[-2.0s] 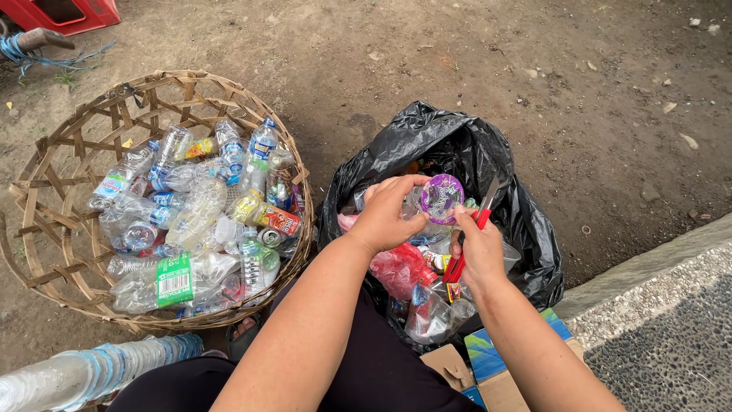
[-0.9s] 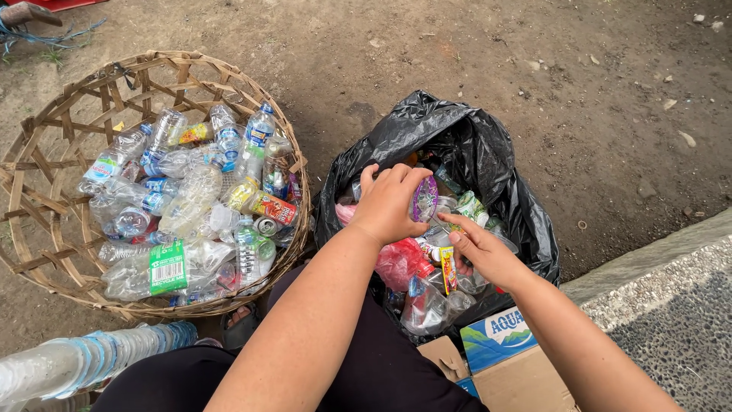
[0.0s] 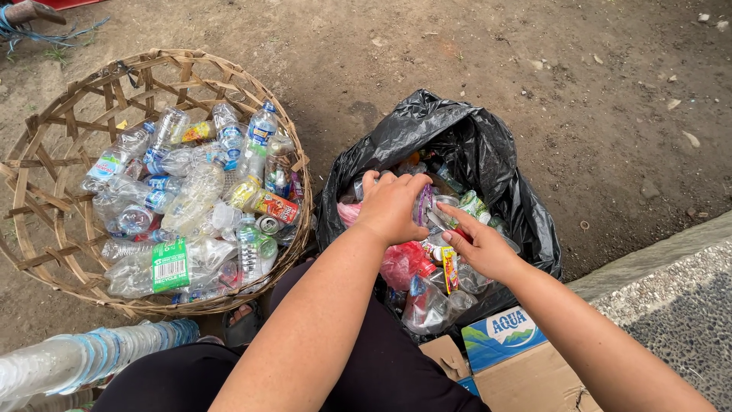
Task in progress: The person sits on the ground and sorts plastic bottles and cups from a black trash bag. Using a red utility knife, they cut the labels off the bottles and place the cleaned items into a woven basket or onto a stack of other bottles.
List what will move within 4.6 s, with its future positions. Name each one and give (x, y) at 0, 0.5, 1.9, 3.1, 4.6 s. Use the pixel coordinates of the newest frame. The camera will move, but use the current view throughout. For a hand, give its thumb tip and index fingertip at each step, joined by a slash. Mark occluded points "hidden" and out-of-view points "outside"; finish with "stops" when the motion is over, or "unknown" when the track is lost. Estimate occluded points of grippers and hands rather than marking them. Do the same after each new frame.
red utility knife: (460, 230) (458, 230) (441, 233) (453, 268) (439, 228)
purple-labelled plastic cup: (420, 205) (415, 202) (417, 187) (418, 194) (406, 200)
left hand: (423, 232)/(425, 182) (421, 231)/(419, 185) (403, 200)/(398, 188) (406, 204)/(399, 199) (390, 198)/(391, 195)
right hand: (445, 235)/(440, 210) (446, 233)/(437, 208) (438, 223)/(431, 206) (435, 225)/(447, 194) (437, 231)/(427, 211)

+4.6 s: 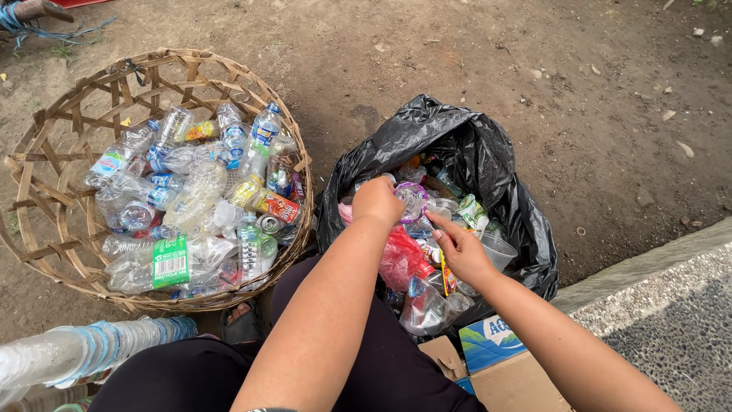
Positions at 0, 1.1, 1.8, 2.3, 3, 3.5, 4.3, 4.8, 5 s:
red utility knife: (441, 231) (466, 273) (434, 267) hidden hidden hidden hidden hidden hidden
purple-labelled plastic cup: (409, 203) (389, 178) (411, 177) (407, 171) (404, 163) (407, 165) (404, 180) (398, 186) (411, 193)
left hand: (393, 200)/(394, 198) (379, 190)/(375, 186) (412, 198)/(409, 193) (413, 197)/(409, 191) (406, 193)/(403, 187) (408, 191)/(404, 185) (396, 193)/(389, 191) (384, 197)/(380, 191) (400, 202)/(393, 197)
right hand: (439, 234)/(430, 214) (453, 229)/(454, 212) (423, 221)/(429, 199) (419, 216)/(425, 191) (416, 213)/(418, 189) (422, 205)/(430, 182) (425, 212)/(422, 189) (431, 221)/(435, 190) (424, 223)/(428, 194)

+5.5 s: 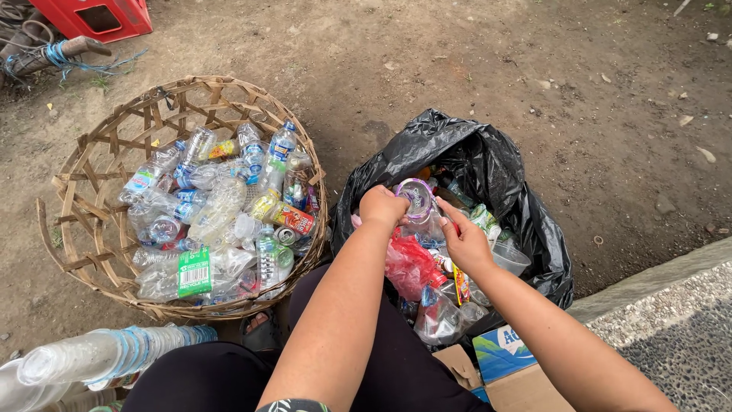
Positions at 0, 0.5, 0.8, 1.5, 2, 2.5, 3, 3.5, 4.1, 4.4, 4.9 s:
red utility knife: hidden (496, 261) (477, 250) (426, 231) (305, 236) (129, 400) outside (117, 378) (143, 347) (147, 345) (175, 348)
purple-labelled plastic cup: (415, 203) (408, 201) (419, 201) (396, 177) (183, 225) outside outside outside outside outside outside
left hand: (400, 210)/(397, 205) (389, 207)/(388, 202) (395, 203)/(394, 200) (354, 159)/(379, 173) (191, 250)/(181, 223) outside outside outside outside outside outside
right hand: (443, 224)/(438, 203) (476, 216)/(473, 212) (466, 210)/(460, 209) (413, 209)/(414, 200) (271, 220)/(266, 196) outside/(68, 409) outside (79, 402)/(52, 379) (106, 363)/(85, 341) (107, 358)/(88, 337) (123, 362)/(119, 336)

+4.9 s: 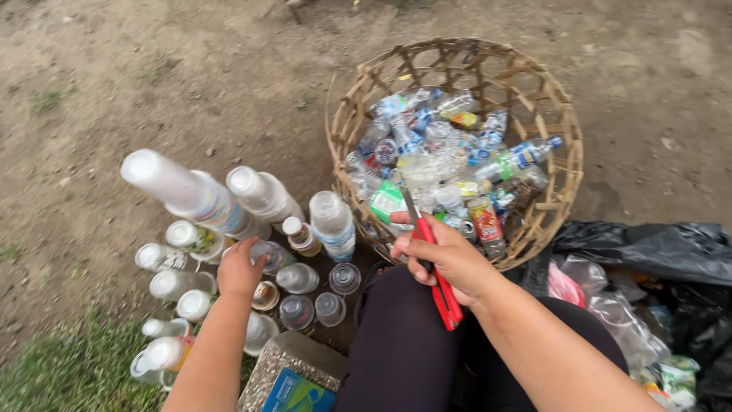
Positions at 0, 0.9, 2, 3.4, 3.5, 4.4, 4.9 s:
red utility knife: (431, 259) (478, 263) (558, 215) (573, 250) (591, 248) outside (624, 309)
woven bamboo basket: (455, 154) (443, 167) (450, 164) (453, 153) (458, 152) (469, 140) (469, 140)
left hand: (266, 258)/(254, 240) (387, 244)/(388, 244) (391, 241)/(390, 233) (405, 249)/(408, 243) (411, 245)/(414, 239) (481, 241)/(474, 219) (478, 244)/(473, 223)
right hand: (402, 240)/(396, 217) (475, 285)/(490, 270) (550, 226)/(564, 230) (556, 225)/(560, 232) (580, 220)/(577, 225) (702, 409)/outside (607, 310)/(615, 308)

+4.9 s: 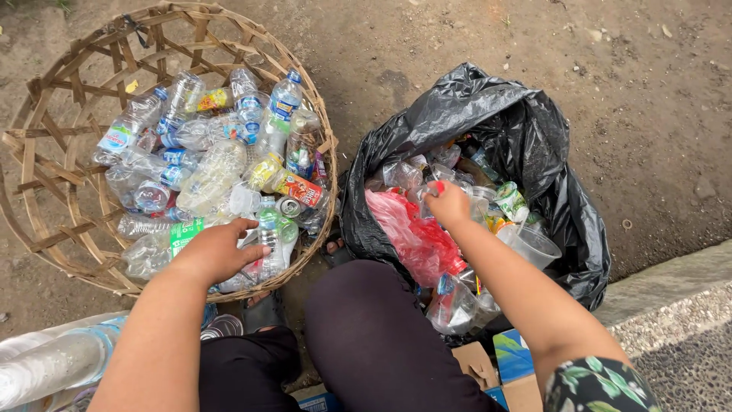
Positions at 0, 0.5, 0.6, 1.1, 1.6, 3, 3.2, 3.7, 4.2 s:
red utility knife: (435, 187) (428, 167) (447, 162) (465, 210) (415, 211) (389, 247) (417, 207) (400, 184) (400, 181)
clear plastic cup with blue lid: (432, 197) (401, 173) (413, 174) (437, 172) (392, 171) (468, 221) (468, 221) hidden hidden
left hand: (264, 249)/(254, 226) (267, 249)/(257, 225) (269, 246)/(258, 221) (318, 225)/(309, 195) (417, 213)/(389, 161) (299, 233)/(285, 194) (288, 233)/(276, 195) (292, 239)/(281, 201) (294, 236)/(282, 199)
right hand: (425, 197)/(430, 190) (421, 186)/(432, 176) (431, 180)/(440, 173) (457, 190)/(461, 201) (422, 185)/(414, 195) (390, 256)/(391, 250) (408, 221)/(411, 212) (407, 188)/(410, 185) (408, 178)/(410, 181)

